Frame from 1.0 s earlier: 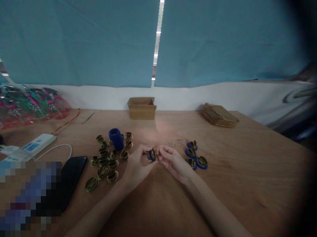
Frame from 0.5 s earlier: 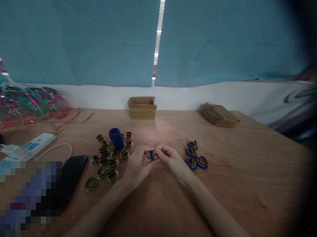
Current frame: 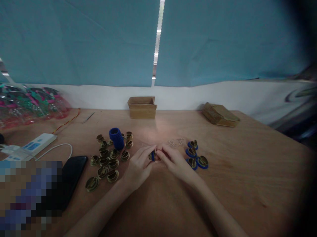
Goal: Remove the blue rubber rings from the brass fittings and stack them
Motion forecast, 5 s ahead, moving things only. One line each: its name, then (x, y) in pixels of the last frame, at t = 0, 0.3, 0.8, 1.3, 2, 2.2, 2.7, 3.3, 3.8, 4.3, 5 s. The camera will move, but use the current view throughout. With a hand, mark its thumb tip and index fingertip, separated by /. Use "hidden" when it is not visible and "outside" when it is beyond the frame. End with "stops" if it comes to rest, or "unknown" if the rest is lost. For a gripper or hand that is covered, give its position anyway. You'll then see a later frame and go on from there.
brass fitting with blue ring: (152, 156) (152, 156) (152, 157) (155, 157) (156, 158) (155, 158) (153, 156) (151, 157) (149, 161) (149, 161) (164, 158)
left hand: (153, 159)/(157, 146) (153, 160)/(157, 147) (153, 159)/(157, 148) (159, 163)/(158, 147) (159, 159)/(164, 153) (158, 160)/(162, 153) (157, 161)/(159, 148) (159, 161)/(154, 153) (152, 163)/(151, 159) (153, 164)/(149, 158) (151, 160)/(154, 158)
right hand: (157, 152)/(158, 158) (157, 154)/(159, 160) (156, 155)/(158, 162) (157, 153)/(158, 160) (156, 151)/(157, 159) (155, 152)/(157, 160) (157, 150)/(158, 154) (157, 152)/(159, 154) (160, 153)/(160, 153) (158, 158)/(153, 154) (165, 156)/(164, 156)

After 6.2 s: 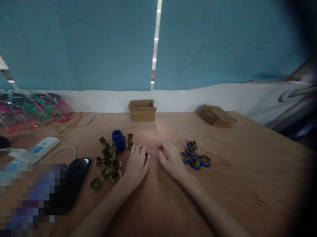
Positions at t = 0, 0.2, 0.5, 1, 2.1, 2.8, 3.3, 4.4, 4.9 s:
brass fitting: (146, 155) (144, 156) (144, 157) (143, 149) (155, 150) (154, 150) stops
blue rubber ring: (117, 134) (117, 134) (117, 134) (140, 125) (155, 149) (153, 149) (153, 151) (153, 150) (152, 149)
left hand: (146, 157)/(148, 151) (145, 157)/(146, 151) (145, 158)/(145, 151) (150, 150)/(146, 146) (154, 154)/(152, 144) (153, 150)/(154, 145) (153, 149)/(154, 148) (155, 153)/(153, 146) (148, 146)/(151, 143)
right hand: (161, 150)/(158, 152) (141, 141)/(137, 138) (113, 137)/(117, 129) (137, 129)/(137, 124) (155, 155)/(151, 143) (158, 151)/(151, 143) (158, 150)/(152, 147) (158, 150)/(156, 154) (159, 151)/(154, 150)

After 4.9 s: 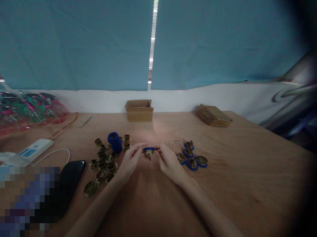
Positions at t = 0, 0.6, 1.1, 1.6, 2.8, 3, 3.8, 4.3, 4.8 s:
blue rubber ring: (149, 150) (146, 152) (149, 156) (149, 156) (149, 157) (149, 156) stops
left hand: (145, 148)/(148, 145) (150, 155)/(146, 146) (153, 158)/(151, 151) (154, 159)/(151, 151) (154, 159)/(153, 153) (154, 159)/(152, 153) (154, 160)/(152, 152) (154, 160)/(152, 151) (156, 163)/(152, 149)
right hand: (156, 152)/(151, 151) (172, 146)/(173, 146) (170, 144)/(171, 145) (171, 141)/(171, 143) (173, 142)/(170, 143) (174, 140)/(171, 141) (169, 139)/(169, 142) (162, 147)/(161, 146) (161, 148)/(162, 149)

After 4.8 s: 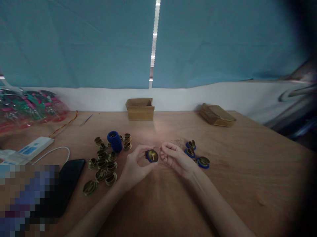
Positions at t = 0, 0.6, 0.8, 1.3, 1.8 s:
right hand: (162, 148)/(162, 149) (161, 146)/(163, 148) (160, 145)/(163, 151) (158, 145)/(166, 154) (160, 143)/(160, 147)

